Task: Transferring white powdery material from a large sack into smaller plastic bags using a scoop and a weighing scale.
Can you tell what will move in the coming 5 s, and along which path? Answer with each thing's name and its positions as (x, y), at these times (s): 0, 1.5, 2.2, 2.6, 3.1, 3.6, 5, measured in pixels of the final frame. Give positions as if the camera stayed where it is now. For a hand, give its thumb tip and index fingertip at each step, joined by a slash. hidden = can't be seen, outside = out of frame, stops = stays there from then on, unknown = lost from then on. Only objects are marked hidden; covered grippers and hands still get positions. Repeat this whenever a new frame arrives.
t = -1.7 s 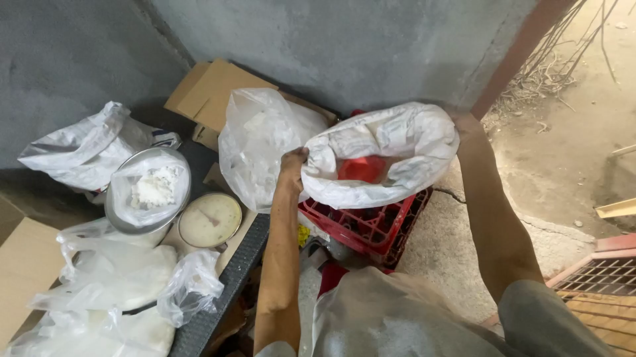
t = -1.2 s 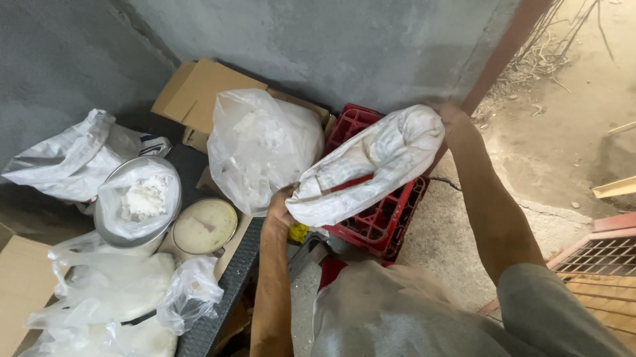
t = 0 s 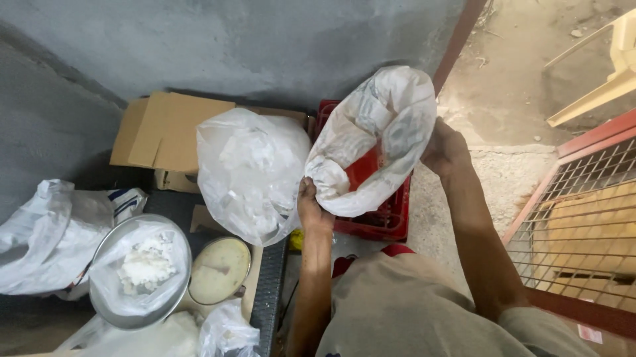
large white woven sack: (372, 142) (359, 135) (378, 147) (379, 152) (377, 163) (381, 161) (417, 155)
left hand: (309, 179)/(314, 169) (314, 185)/(321, 172) (323, 182)/(330, 169) (316, 162)/(328, 155) (298, 175)/(307, 169) (301, 171)/(296, 164) (413, 135)/(398, 100)
right hand: (432, 115)/(412, 114) (406, 153)/(393, 143) (427, 94)/(433, 68) (405, 139)/(396, 94) (427, 114)/(420, 102) (411, 136)/(399, 97) (427, 161)/(453, 150)

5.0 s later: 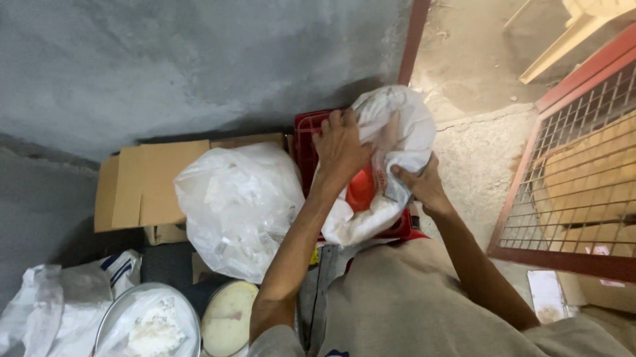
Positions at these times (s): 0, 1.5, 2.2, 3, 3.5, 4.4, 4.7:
large white woven sack: (383, 164) (339, 153) (340, 137) (372, 116) (381, 122) (378, 130) (370, 138)
red plastic scoop: (360, 188) (360, 188) (360, 188) (340, 135) (362, 134) (362, 147) (354, 162)
left hand: (372, 147)/(351, 114) (274, 174)/(268, 156) (305, 126)/(288, 104) (329, 112)/(317, 90) (342, 117)/(318, 88) (343, 122)/(325, 104) (328, 138)/(311, 114)
right hand: (394, 167)/(418, 150) (376, 116)/(372, 91) (355, 115)/(380, 65) (342, 155)/(358, 137) (374, 134)/(383, 124) (364, 162)/(383, 144) (355, 166)/(367, 154)

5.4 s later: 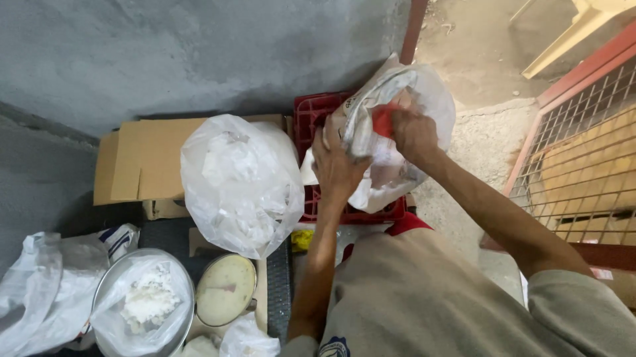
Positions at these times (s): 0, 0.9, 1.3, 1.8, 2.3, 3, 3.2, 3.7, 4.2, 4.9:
large white woven sack: (393, 134) (388, 139) (384, 136) (409, 125) (409, 122) (381, 135) (374, 133) (377, 129) (364, 127) (362, 127)
red plastic scoop: (385, 120) (386, 131) (378, 136) (392, 143) (398, 141) (374, 152) (376, 136) (374, 129) (371, 142) (368, 148)
left hand: (371, 163)/(332, 119) (324, 151)/(311, 145) (322, 147)/(304, 156) (368, 111)/(342, 112) (389, 101)/(366, 93) (312, 113)/(293, 103) (303, 123)/(287, 118) (316, 118)/(297, 116) (299, 125)/(279, 121) (312, 165)/(284, 149)
right hand: (393, 128)/(397, 121) (390, 138)/(384, 127) (388, 143)/(381, 138) (387, 147)/(380, 142) (385, 143)/(377, 133) (384, 166)/(390, 151) (386, 148)/(388, 130) (386, 142)/(393, 130) (387, 147)/(394, 133) (388, 139)/(400, 128)

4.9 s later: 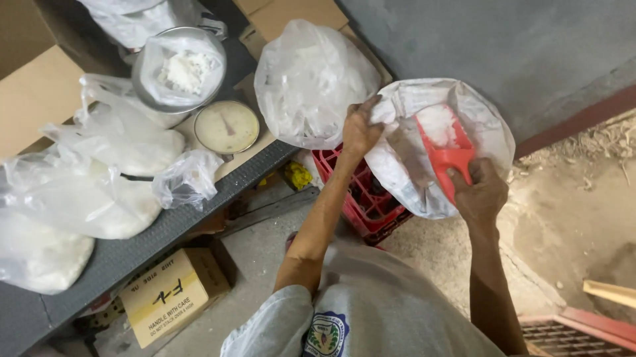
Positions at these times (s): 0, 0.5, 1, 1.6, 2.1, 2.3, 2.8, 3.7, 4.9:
large white woven sack: (437, 147) (424, 176) (437, 173) stops
red plastic scoop: (447, 151) (481, 157) (410, 130) (255, 80) (204, 74) (190, 80) (188, 58) (187, 51) (401, 120)
small clear plastic bag of white powder: (181, 71) (181, 71) (181, 71) (181, 71) (198, 86) (196, 88) (209, 84) (218, 87) (201, 77)
left hand: (379, 127)/(377, 95) (433, 149)/(425, 135) (306, 141)/(307, 119) (180, 96)/(165, 93) (156, 86)/(154, 85) (158, 86)/(156, 82) (164, 90)/(161, 80) (164, 87)/(164, 79) (182, 90)/(158, 78)
right hand: (450, 170)/(468, 172) (483, 189)/(501, 196) (422, 150)/(435, 143) (266, 93)/(274, 75) (227, 72)/(215, 64) (207, 70)/(199, 73) (194, 65)/(192, 67) (200, 65)/(199, 71) (422, 155)/(433, 151)

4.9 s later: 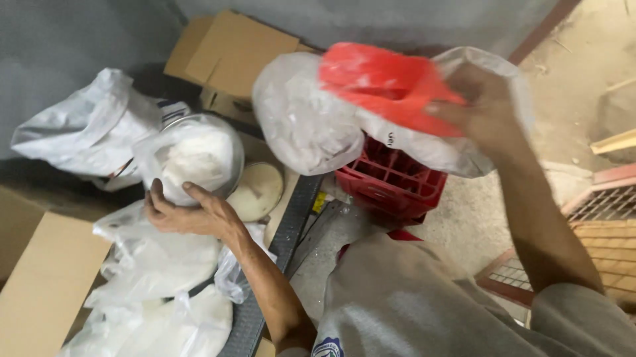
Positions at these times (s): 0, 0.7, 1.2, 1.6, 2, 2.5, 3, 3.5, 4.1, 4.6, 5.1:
large white woven sack: (452, 124) (450, 115) (447, 117) (456, 112) (445, 127) (449, 127) (473, 117) (457, 126) (471, 99) (490, 105) (488, 89)
red plastic scoop: (390, 87) (439, 111) (445, 111) (436, 121) (425, 131) (424, 134) (435, 132) (446, 130) (448, 134) (446, 121) (443, 107)
small clear plastic bag of white powder: (187, 161) (191, 144) stops
left hand: (182, 181)/(155, 184) (406, 132)/(370, 121) (403, 132)/(379, 125) (387, 131)/(379, 123) (366, 113)/(346, 117) (360, 119)/(345, 125) (396, 99)/(384, 95) (362, 106)/(352, 103) (420, 88)/(392, 71) (506, 134)/(511, 103) (427, 68)/(414, 39)
right hand: (429, 107)/(437, 96) (447, 138)/(455, 123) (446, 136)/(443, 123) (453, 138)/(450, 126) (441, 142)/(436, 130) (431, 134)/(422, 124) (430, 136)/(433, 124) (443, 139)/(453, 126) (448, 148)/(457, 133) (493, 139)/(502, 117) (454, 122)/(458, 112)

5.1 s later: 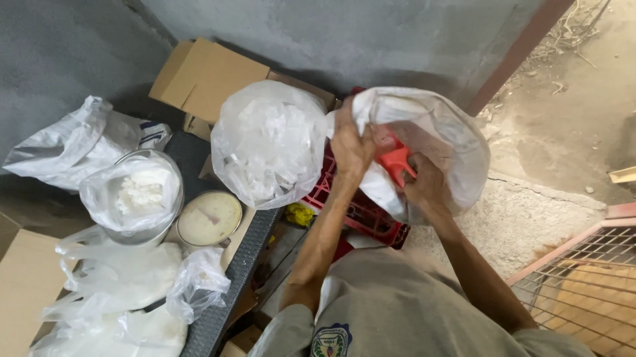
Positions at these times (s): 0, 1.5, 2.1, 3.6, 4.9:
large white woven sack: (417, 154) (392, 156) (388, 179) (271, 234) (271, 234)
red plastic scoop: (393, 157) (399, 151) (363, 141) (130, 194) (165, 170)
small clear plastic bag of white powder: (132, 194) (132, 194) (132, 194) (162, 205) (165, 200)
left hand: (366, 125)/(350, 99) (343, 124)/(332, 107) (333, 142)/(314, 126) (129, 215)/(130, 204) (131, 220)/(119, 212)
right hand: (403, 173)/(407, 162) (418, 169)/(426, 160) (389, 157)/(398, 149) (143, 202)/(150, 209) (210, 176)/(195, 165)

